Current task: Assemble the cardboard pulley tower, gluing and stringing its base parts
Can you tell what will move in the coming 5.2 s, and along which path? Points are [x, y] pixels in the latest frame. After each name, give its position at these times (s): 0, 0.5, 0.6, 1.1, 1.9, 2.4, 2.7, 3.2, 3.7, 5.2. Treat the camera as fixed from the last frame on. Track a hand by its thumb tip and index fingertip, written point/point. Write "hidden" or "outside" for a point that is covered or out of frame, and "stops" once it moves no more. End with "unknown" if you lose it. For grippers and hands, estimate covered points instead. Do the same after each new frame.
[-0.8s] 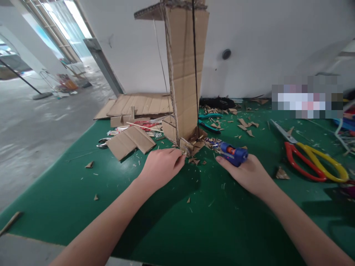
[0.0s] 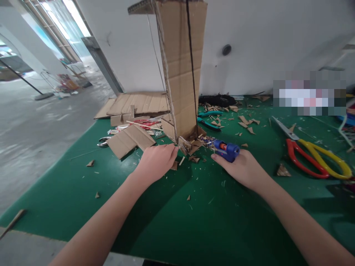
blue hot glue gun: [225, 149] [225, 149] [225, 149] [225, 149] [227, 148] [227, 147] [225, 149] [221, 155] [220, 156] [256, 138]
left hand: [177, 149]/[169, 156] [175, 149]/[170, 153] [175, 150]/[172, 151] [177, 155]/[172, 158] [181, 156]/[174, 161] [181, 157]/[174, 161] [177, 156]/[174, 159] [177, 152]/[172, 158] [176, 151]/[172, 156] [165, 141]/[165, 143]
right hand: [213, 155]/[220, 162] [213, 154]/[221, 162] [213, 155]/[219, 161] [214, 155]/[219, 160] [215, 155]/[218, 159] [215, 155]/[218, 157] [215, 156]/[220, 161] [212, 161]/[222, 166] [212, 161]/[221, 165] [253, 147]/[261, 138]

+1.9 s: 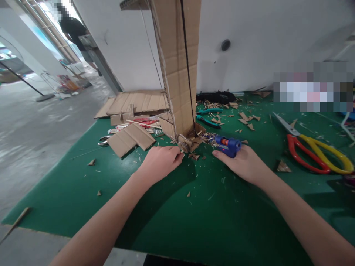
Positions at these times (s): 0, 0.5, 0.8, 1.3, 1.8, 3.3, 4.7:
blue hot glue gun: [226, 145] [226, 144] [225, 146] [221, 152] [219, 153] [256, 135] [259, 138]
cardboard pulley tower: [179, 66] [179, 66] [179, 67] [182, 69] [181, 69] [178, 70] [192, 77]
left hand: [181, 154]/[174, 158] [181, 154]/[175, 158] [177, 153]/[174, 156] [177, 150]/[172, 156] [176, 149]/[171, 154] [165, 139]/[165, 141] [174, 137]/[179, 137]
right hand: [214, 152]/[218, 156] [215, 152]/[217, 154] [214, 153]/[220, 158] [212, 158]/[222, 163] [212, 158]/[221, 162] [253, 144]/[261, 134] [201, 129]/[198, 130]

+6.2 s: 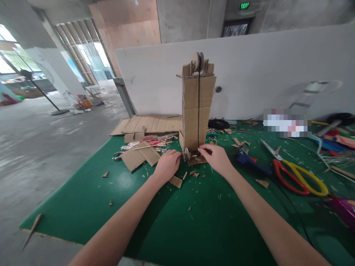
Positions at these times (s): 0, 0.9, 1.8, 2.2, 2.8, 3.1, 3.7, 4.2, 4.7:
left hand: [179, 157]/[182, 158] [180, 156]/[183, 155] [173, 156]/[177, 152] [190, 160]/[189, 152] [194, 157]/[192, 156] stops
right hand: [200, 149]/[198, 151] [194, 154]/[192, 156] [207, 156]/[202, 152] [204, 159]/[199, 153] [206, 159]/[199, 153] [205, 159]/[199, 153] [205, 160]/[200, 153] [208, 156]/[206, 158] [208, 156]/[204, 158]

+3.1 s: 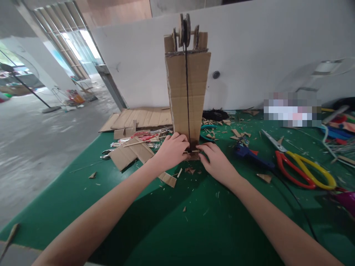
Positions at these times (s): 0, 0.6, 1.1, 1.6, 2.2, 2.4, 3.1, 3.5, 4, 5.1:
right hand: [201, 154]/[194, 148] [201, 155]/[195, 148] [204, 151]/[202, 152] stops

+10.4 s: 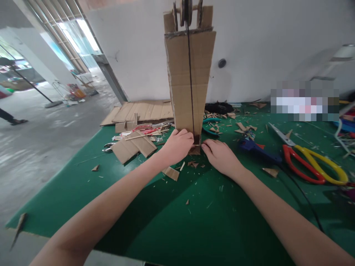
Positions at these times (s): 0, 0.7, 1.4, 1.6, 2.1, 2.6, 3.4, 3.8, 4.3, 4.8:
left hand: [194, 144]/[190, 147] [194, 145]/[190, 146] [194, 148]/[188, 144] [194, 147]/[190, 144] [192, 143]/[190, 145] [186, 138]/[183, 142] [159, 114]/[161, 117] [160, 116]/[157, 124] [166, 125]/[165, 129] [171, 126]/[164, 134]
right hand: [203, 145]/[202, 149] [203, 147]/[201, 147] [206, 146]/[203, 147] [208, 145]/[205, 145] [208, 145]/[205, 146] [208, 145]/[205, 146] [210, 145]/[205, 145] [204, 147]/[200, 140] [197, 147]/[197, 143] [199, 146]/[196, 143]

